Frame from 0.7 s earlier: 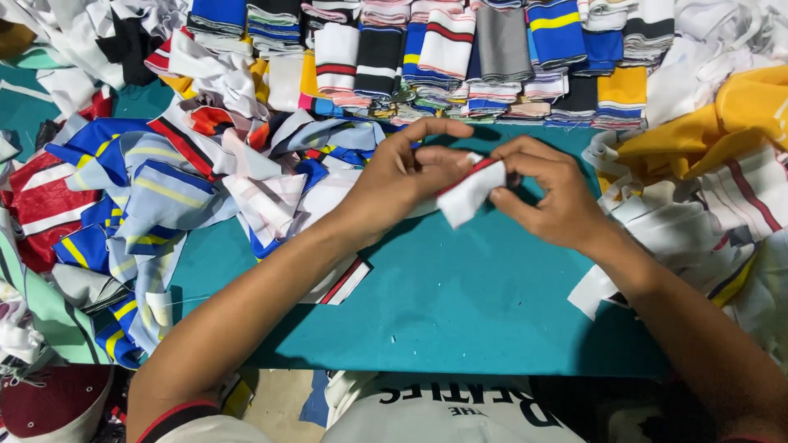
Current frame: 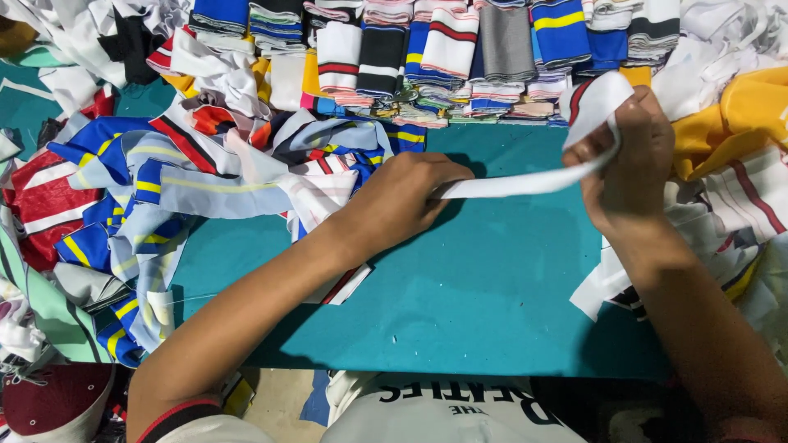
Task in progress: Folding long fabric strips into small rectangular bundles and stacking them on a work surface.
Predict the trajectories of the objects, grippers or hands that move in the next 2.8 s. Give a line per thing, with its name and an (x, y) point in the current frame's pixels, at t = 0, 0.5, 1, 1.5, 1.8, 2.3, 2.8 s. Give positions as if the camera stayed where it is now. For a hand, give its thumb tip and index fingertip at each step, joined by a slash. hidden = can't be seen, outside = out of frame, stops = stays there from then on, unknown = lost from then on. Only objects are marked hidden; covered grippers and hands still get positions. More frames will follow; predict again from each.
white fabric strip with red and black stripe: (573, 166) (506, 180) (538, 139) (495, 184) (492, 194) (510, 166) (531, 186)
left hand: (454, 196)/(477, 185) (470, 178)/(465, 168) (438, 189)/(444, 182) (437, 160)/(460, 153) (451, 181)/(486, 160) (442, 117)/(435, 112) (507, 170)/(506, 202)
right hand: (615, 105)/(620, 122) (493, 190)/(495, 165) (597, 98)/(612, 136) (490, 206)/(492, 148) (471, 202)/(469, 171) (520, 153)/(531, 152) (546, 185)/(517, 157)

